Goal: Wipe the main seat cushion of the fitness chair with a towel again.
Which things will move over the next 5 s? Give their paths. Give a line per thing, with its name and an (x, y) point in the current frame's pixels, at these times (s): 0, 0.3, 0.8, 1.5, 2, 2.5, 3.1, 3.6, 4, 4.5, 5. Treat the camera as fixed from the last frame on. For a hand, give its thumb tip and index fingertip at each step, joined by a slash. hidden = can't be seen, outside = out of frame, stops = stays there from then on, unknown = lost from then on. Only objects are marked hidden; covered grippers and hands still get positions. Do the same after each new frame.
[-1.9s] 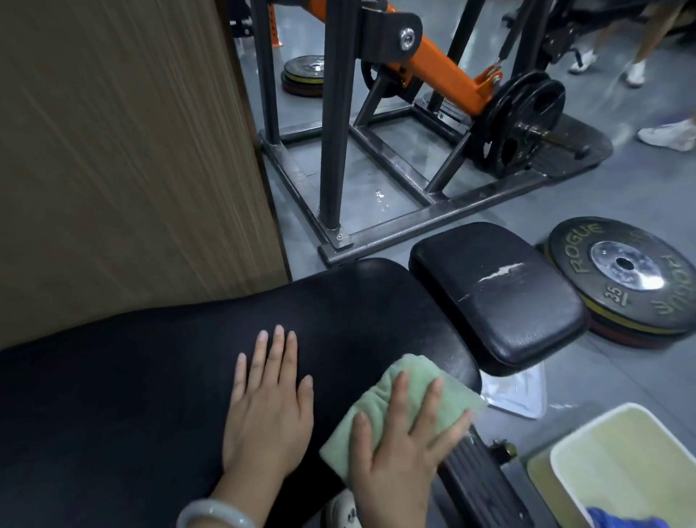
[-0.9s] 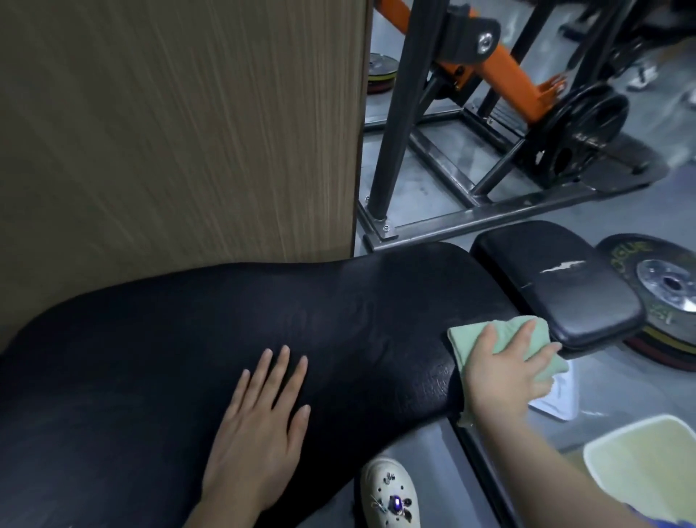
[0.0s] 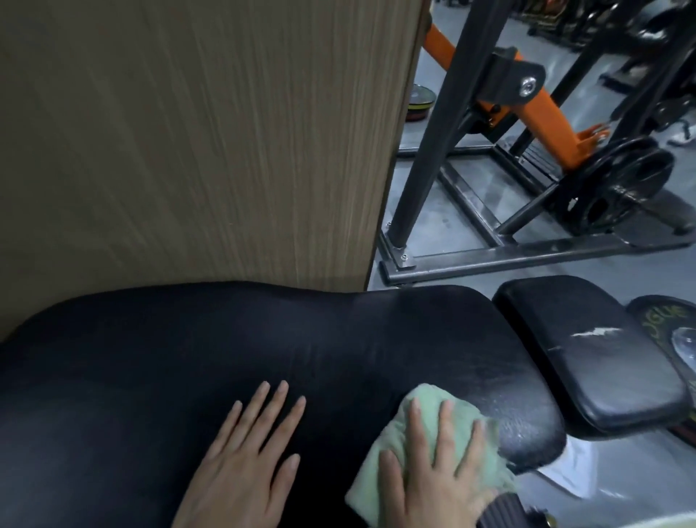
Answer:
light green towel: (430, 457) (494, 371) (408, 362) (472, 354) (495, 377) (497, 354) (493, 345) (475, 311) (476, 366) (439, 443) outside
left hand: (292, 446)/(296, 402) (292, 443)/(294, 397) (293, 443)/(284, 386) (286, 433)/(274, 389) (322, 402)/(303, 370) (365, 359)/(341, 321) (367, 358)/(345, 316) (364, 367)/(343, 336) (370, 398)/(348, 373) (357, 397)/(334, 335) (361, 522)/(330, 361)
right hand: (387, 437)/(405, 409) (455, 341)/(475, 310) (361, 364)/(359, 329) (426, 343)/(429, 303) (452, 376)/(447, 329) (459, 354)/(453, 311) (451, 341)/(450, 299) (436, 291)/(431, 268) (430, 363)/(424, 340) (449, 410)/(409, 370) (588, 474)/(451, 358)

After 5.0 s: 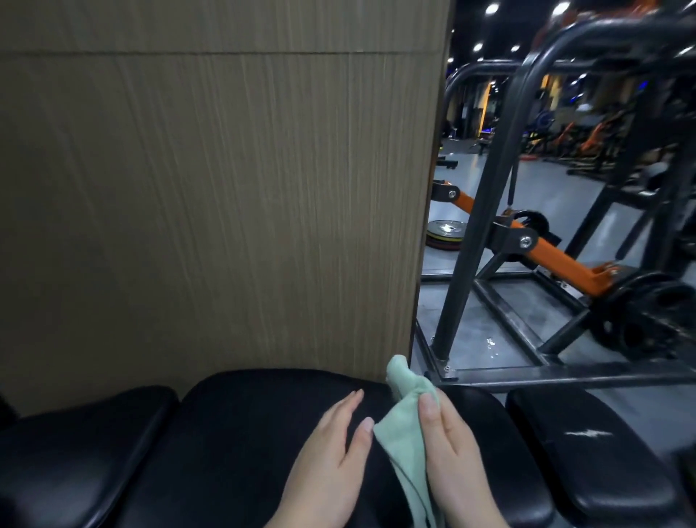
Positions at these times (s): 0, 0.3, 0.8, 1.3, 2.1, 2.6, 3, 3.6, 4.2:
light green towel: (409, 430) (368, 409) (462, 442) (443, 482) (439, 481) (405, 414) (499, 443) (503, 438) (567, 447)
left hand: (370, 415)/(365, 375) (334, 413)/(331, 381) (356, 442)/(340, 407) (352, 439)/(337, 408) (366, 436)/(352, 408) (360, 441)/(348, 419) (361, 441)/(348, 417) (451, 453)/(427, 438) (450, 463)/(430, 433)
right hand: (422, 396)/(399, 374) (382, 379)/(369, 353) (473, 403)/(452, 391) (409, 479)/(411, 468) (401, 486)/(396, 460) (380, 412)/(375, 387) (467, 432)/(474, 406) (471, 424)/(475, 404) (540, 435)/(539, 417)

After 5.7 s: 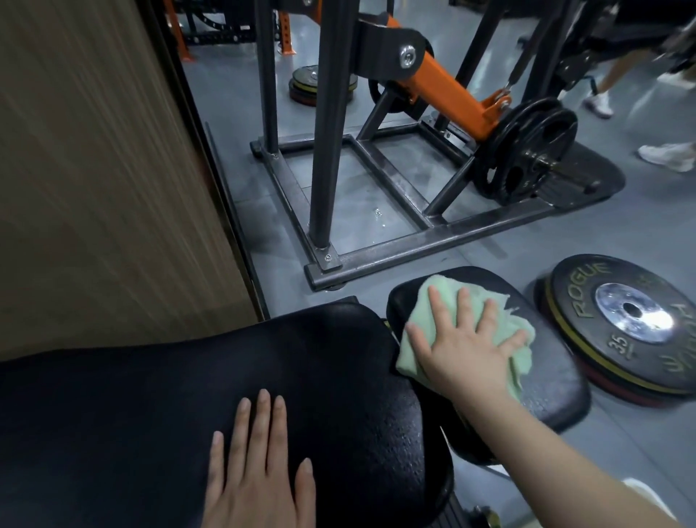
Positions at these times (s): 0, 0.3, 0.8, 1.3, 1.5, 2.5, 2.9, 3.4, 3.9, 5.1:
light green towel: (465, 337) (450, 301) (536, 341) (512, 415) (537, 396) (476, 391) (417, 345) (401, 393) (373, 352) (173, 513)
left hand: (303, 445)/(274, 392) (303, 442)/(276, 387) (302, 444)/(276, 394) (310, 450)/(289, 385) (309, 449)/(289, 385) (305, 439)/(277, 385) (305, 435)/(279, 386) (307, 433)/(282, 386) (305, 433)/(282, 386) outside/(35, 461)
right hand: (412, 321)/(435, 284) (413, 272)/(430, 254) (516, 301)/(544, 290) (496, 378)/(555, 380) (531, 357)/(584, 358) (428, 405)/(411, 360) (369, 335)/(358, 298) (353, 391)/(347, 340) (336, 343)/(336, 300) (80, 524)/(122, 439)

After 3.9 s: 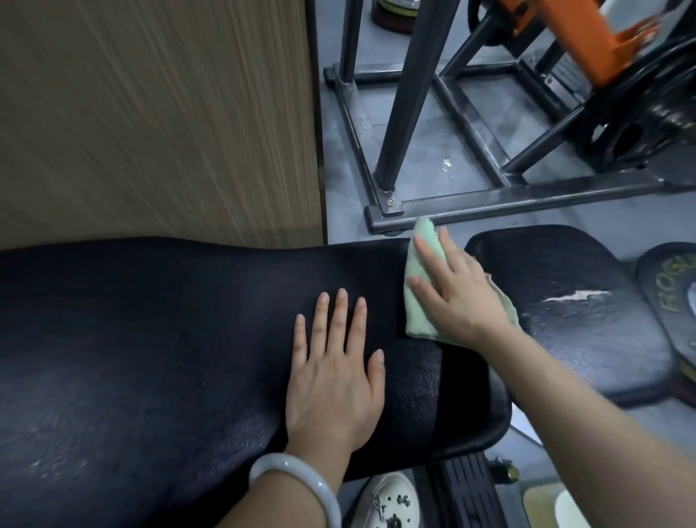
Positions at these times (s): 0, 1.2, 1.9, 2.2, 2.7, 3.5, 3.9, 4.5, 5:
light green towel: (446, 292) (261, 384) (249, 321) (338, 413) (145, 509) (119, 463) (143, 333) (53, 292) (80, 390)
left hand: (374, 349)/(354, 305) (155, 386)/(157, 318) (84, 350)/(87, 293) (65, 375)/(76, 309) outside outside outside outside outside
right hand: (411, 277)/(416, 236) (191, 373)/(220, 318) (190, 317)/(204, 274) (283, 413)/(297, 351) (80, 484)/(147, 430) (27, 490)/(80, 420) (80, 338)/(99, 282) (10, 315)/(14, 267) (69, 459)/(45, 423)

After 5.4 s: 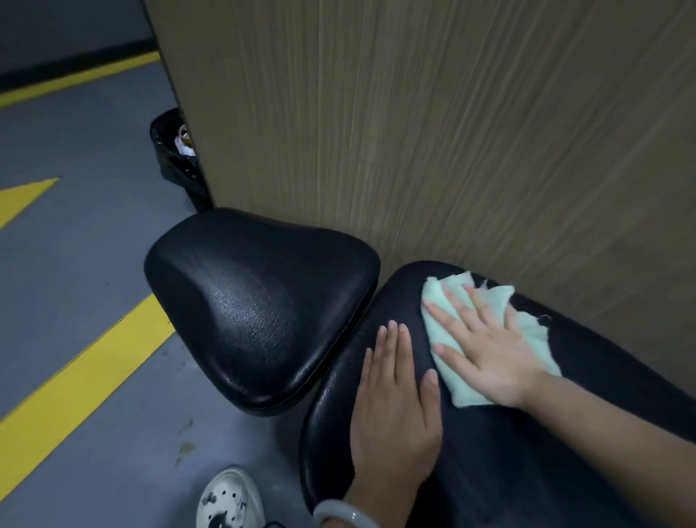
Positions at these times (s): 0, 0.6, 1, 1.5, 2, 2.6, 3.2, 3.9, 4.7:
light green towel: (484, 340) (486, 382) (542, 466) (500, 441) (526, 413) (552, 451) (432, 403) (387, 364) (408, 327)
left hand: (432, 367)/(405, 330) (389, 406)/(377, 360) (388, 404)/(378, 359) (388, 404)/(377, 360) (387, 398)/(376, 359) (404, 410)/(384, 346) (478, 420)/(467, 366) (434, 375)/(432, 314) (448, 345)/(454, 294)
right hand: (441, 343)/(427, 299) (433, 372)/(433, 320) (481, 475)/(457, 416) (436, 441)/(425, 386) (479, 379)/(500, 339) (501, 410)/(517, 365) (591, 423)/(608, 384) (582, 425)/(608, 378) (569, 403)/(599, 359)

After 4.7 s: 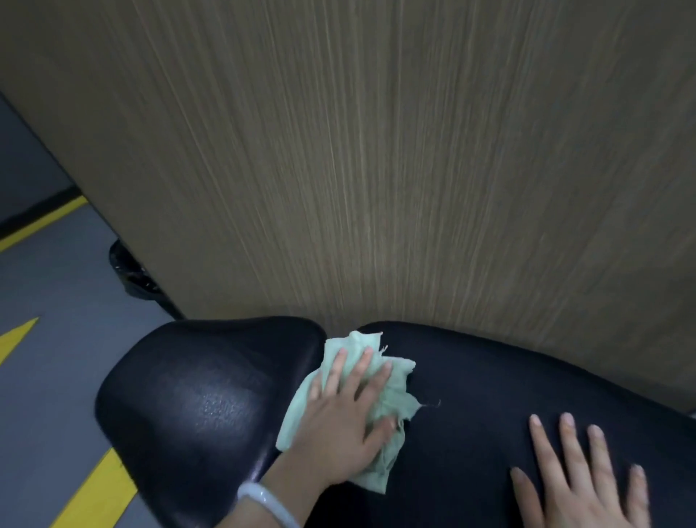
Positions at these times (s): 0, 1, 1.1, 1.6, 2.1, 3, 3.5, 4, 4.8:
light green towel: (351, 408) (326, 484) outside outside outside outside outside outside outside
left hand: (394, 418)/(390, 359) (372, 494)/(361, 425) outside/(349, 463) outside outside/(357, 523) outside outside/(456, 520) (409, 515)/(414, 448) (306, 468)/(321, 412)
right hand: (518, 456)/(536, 396) (523, 450)/(548, 400) (521, 461)/(544, 408) (520, 463)/(539, 409) (522, 464)/(539, 409) outside (584, 527)/(573, 463) (438, 505)/(471, 455) outside

